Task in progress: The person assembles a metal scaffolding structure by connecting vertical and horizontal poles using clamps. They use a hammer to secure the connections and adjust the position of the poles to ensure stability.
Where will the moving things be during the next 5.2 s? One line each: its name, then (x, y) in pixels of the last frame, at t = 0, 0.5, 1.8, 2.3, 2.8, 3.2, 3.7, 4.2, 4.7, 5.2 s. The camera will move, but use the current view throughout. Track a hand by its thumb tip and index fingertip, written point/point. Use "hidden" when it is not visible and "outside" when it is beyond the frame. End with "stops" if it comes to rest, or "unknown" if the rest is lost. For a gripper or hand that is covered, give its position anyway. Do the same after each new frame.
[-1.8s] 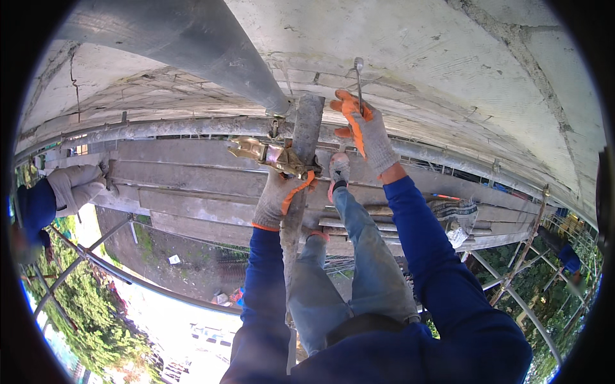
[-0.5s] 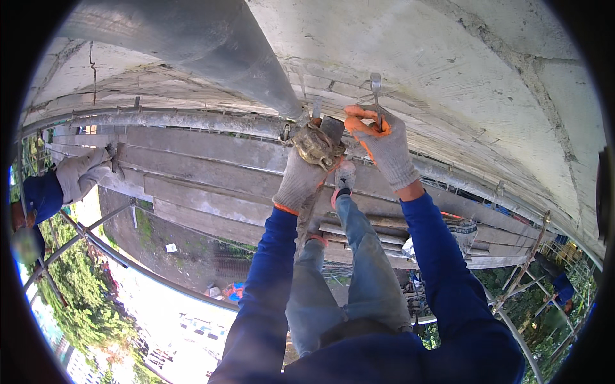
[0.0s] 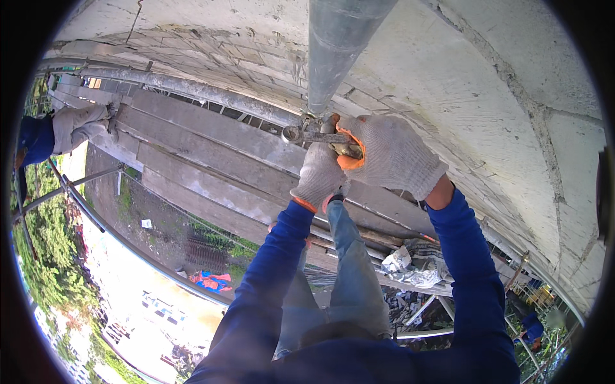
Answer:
cement-stained scaffold pipe: (309, 226) (247, 286) (279, 246) (278, 254) (273, 261) (335, 198) (318, 198) (320, 198) (326, 198) (336, 209)
steel socket wrench: (319, 136) hidden (329, 136) (375, 141) (397, 143) (389, 134) (352, 138) (362, 111) (379, 114) (397, 138)
brass-coloured scaffold clamp: (341, 142) (294, 138) (314, 121) (339, 133) (356, 134) (354, 128) (344, 117) (341, 113) (352, 118) (362, 135)
brass-coloured scaffold clamp: hidden (208, 324) (210, 315) (208, 313) (210, 308) (213, 311) (213, 310) (213, 308) (213, 307) (206, 303)
left hand: (349, 150)/(343, 126) (347, 149)/(337, 129) (354, 153)/(341, 146) (364, 160)/(354, 144) (378, 163)/(381, 156) (369, 171)/(378, 149) (353, 157)/(350, 130) (362, 151)/(358, 133) (370, 159)/(345, 114) (370, 172)/(367, 134)
right hand: (344, 161)/(344, 130) (319, 133)/(314, 124) (336, 141)/(334, 129) (355, 160)/(354, 153) (379, 152)/(374, 155) (373, 145)/(367, 146) (345, 161)/(343, 151) (359, 129)/(354, 123) (367, 134)/(364, 119) (381, 157)/(379, 139)

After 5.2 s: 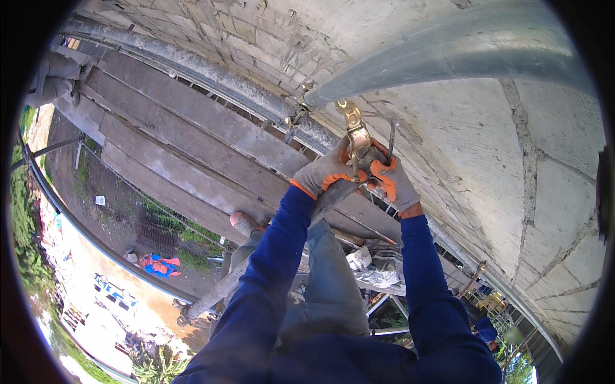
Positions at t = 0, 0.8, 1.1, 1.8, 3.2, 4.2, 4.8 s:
cement-stained scaffold pipe: (319, 209) (263, 250) (264, 236) (267, 228) (288, 194) (265, 238) (243, 250)
steel socket wrench: (391, 146) (399, 123) (382, 89) (366, 94) hidden (370, 101) hidden
brass-coloured scaffold clamp: (357, 137) (370, 115) (355, 84) (343, 96) (318, 106) (325, 100) (317, 103)
brass-coloured scaffold clamp: (183, 314) (184, 311) (193, 314) (200, 321) hidden (198, 316) (198, 316)
left hand: (363, 177)/(360, 136) (233, 292)/(228, 281) (239, 277)/(232, 271) (235, 280)/(227, 272) (313, 101)/(309, 93) (321, 120)/(307, 99) (318, 124)/(305, 99)
right hand: (373, 162)/(370, 143) (383, 134)/(375, 128) (375, 97)/(366, 90) (352, 106)/(349, 97) (350, 111)/(348, 106) (359, 109)/(358, 108) (350, 115)/(351, 112)

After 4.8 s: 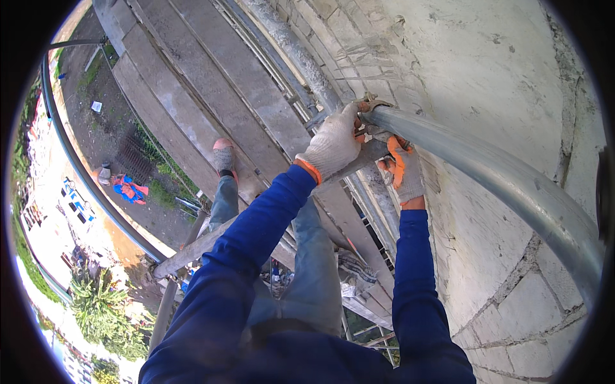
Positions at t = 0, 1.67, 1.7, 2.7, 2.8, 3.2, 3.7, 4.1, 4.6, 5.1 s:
cement-stained scaffold pipe: (231, 228) (305, 189) (304, 190) (276, 208) (268, 217) (259, 223) (259, 209) (253, 209) (296, 191) (238, 216)
brass-coloured scaffold clamp: (369, 117) (371, 113) (372, 113) (371, 114) (377, 112) (390, 106) (389, 106) (387, 108) (370, 113) (381, 110)
left hand: (364, 140)/(362, 109) (356, 112)/(349, 94) (356, 115)/(348, 95) (239, 248)/(235, 240) (240, 246)/(237, 238) (238, 242)/(235, 232) (241, 236)/(240, 226) (235, 237)/(231, 234) (316, 200)/(299, 160) (270, 201)/(252, 182)
right hand: (393, 143)/(394, 139) (396, 144)/(396, 139) (397, 143)/(396, 138) (396, 138)/(397, 131) (400, 136)/(402, 130) (408, 134)/(407, 125) (406, 124)/(401, 121) (400, 135)/(401, 123) (388, 139)/(389, 133) (395, 140)/(394, 129)

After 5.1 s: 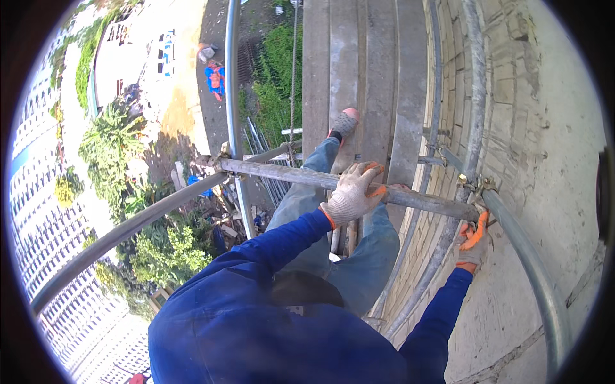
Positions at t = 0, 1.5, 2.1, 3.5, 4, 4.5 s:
cement-stained scaffold pipe: (336, 182) (352, 174) (319, 185) (310, 180) (308, 179) (303, 179)
brass-coloured scaffold clamp: (481, 192) (496, 184) (487, 189) (488, 193) stops
brass-coloured scaffold clamp: (223, 160) (223, 160) (235, 175) (212, 164) (206, 165) (202, 165)
left hand: (380, 192)/(378, 169) (320, 189)/(325, 171) (209, 166)/(216, 170) (200, 156)/(209, 156) (193, 160)/(203, 156) (191, 161)/(205, 159)
right hand: (475, 220)/(479, 212) (507, 204)/(492, 210) (498, 208)/(490, 210) (504, 213)/(486, 223) stops

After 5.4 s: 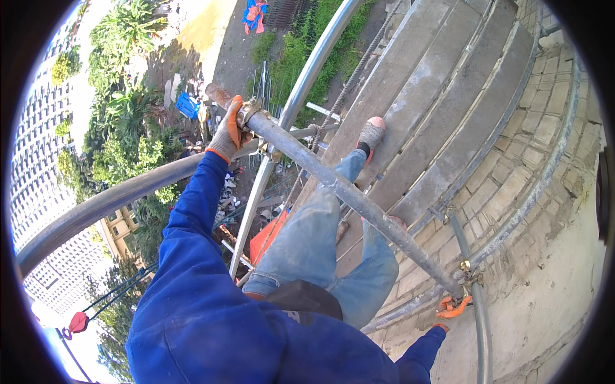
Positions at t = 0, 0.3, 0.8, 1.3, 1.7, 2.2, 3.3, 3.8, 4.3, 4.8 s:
cement-stained scaffold pipe: (351, 195) (349, 195) (387, 223) (391, 217) (402, 225) (416, 235) (428, 253) (424, 246) (427, 252) (430, 263)
steel socket wrench: hidden hidden hidden hidden hidden (457, 291) (455, 295) (451, 287) (449, 288) (444, 295)
brass-coloured scaffold clamp: (470, 279) (467, 281) (466, 276) (466, 273) (467, 273) (468, 266) (467, 275) (460, 273) (466, 273) (468, 276)
brass-coloured scaffold clamp: (249, 114) (245, 105) (257, 107) (261, 100) (264, 104) (269, 112) stops
left hand: (236, 98)/(247, 105) (222, 98)/(234, 95) (245, 92)/(258, 93) (252, 85)/(252, 93) (335, 158)/(351, 138) (377, 218)/(377, 205) (453, 286)/(491, 270) (444, 284)/(484, 267) (447, 276)/(483, 262) (446, 275)/(482, 264)
right hand: (471, 301)/(457, 297) (465, 299)/(452, 293) (459, 296)/(458, 291) (456, 292)/(457, 289) (455, 291)/(458, 286) (456, 286)/(458, 281) (452, 291)/(447, 283) (448, 287)/(451, 277) (450, 286)/(452, 278) (450, 287)/(451, 283)

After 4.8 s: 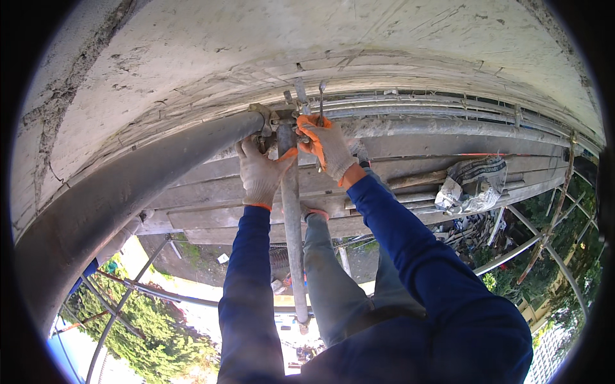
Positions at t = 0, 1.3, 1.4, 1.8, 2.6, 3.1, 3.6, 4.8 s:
cement-stained scaffold pipe: (291, 216) (291, 199) (290, 198) (290, 201) (299, 225) (294, 222) stops
steel socket wrench: (321, 106) (306, 109) (306, 108) (305, 111) (318, 112) (314, 106) (301, 109) (306, 118)
left hand: (296, 152)/(246, 132) (303, 190)/(262, 176) (304, 200)/(284, 191) (300, 202)/(292, 201) (302, 160)/(269, 137) (301, 160)/(271, 135) (300, 157)/(263, 132) (304, 160)/(270, 137)
right hand: (301, 127)/(301, 120) (296, 123)/(294, 127) (297, 122)/(295, 128) (304, 125)/(294, 125) (304, 129)/(303, 128) (307, 127)/(299, 131) (299, 120)/(295, 129) (296, 141)/(288, 118)

